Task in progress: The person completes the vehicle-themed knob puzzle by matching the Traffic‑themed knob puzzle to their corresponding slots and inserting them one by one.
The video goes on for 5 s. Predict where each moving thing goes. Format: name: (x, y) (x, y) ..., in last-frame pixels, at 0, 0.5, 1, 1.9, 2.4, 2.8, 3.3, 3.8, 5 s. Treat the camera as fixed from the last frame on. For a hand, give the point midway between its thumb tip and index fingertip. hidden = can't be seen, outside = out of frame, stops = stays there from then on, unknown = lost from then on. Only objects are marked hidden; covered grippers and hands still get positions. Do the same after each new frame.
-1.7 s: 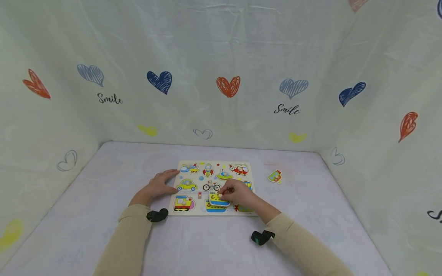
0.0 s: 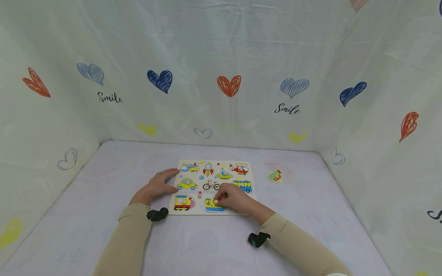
right hand: (211, 204) (211, 204) (216, 200) (246, 189) (262, 187) (272, 186) (278, 179) (276, 178) (273, 178)

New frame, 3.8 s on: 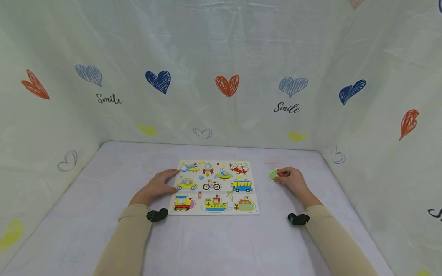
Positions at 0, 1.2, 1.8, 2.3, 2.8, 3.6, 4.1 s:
green submarine puzzle piece: (274, 175) (272, 175) (262, 182) (256, 187) (250, 193) (246, 202) (245, 204)
right hand: (276, 178) (273, 177) (262, 184) (256, 187) (249, 192) (244, 201) (243, 204)

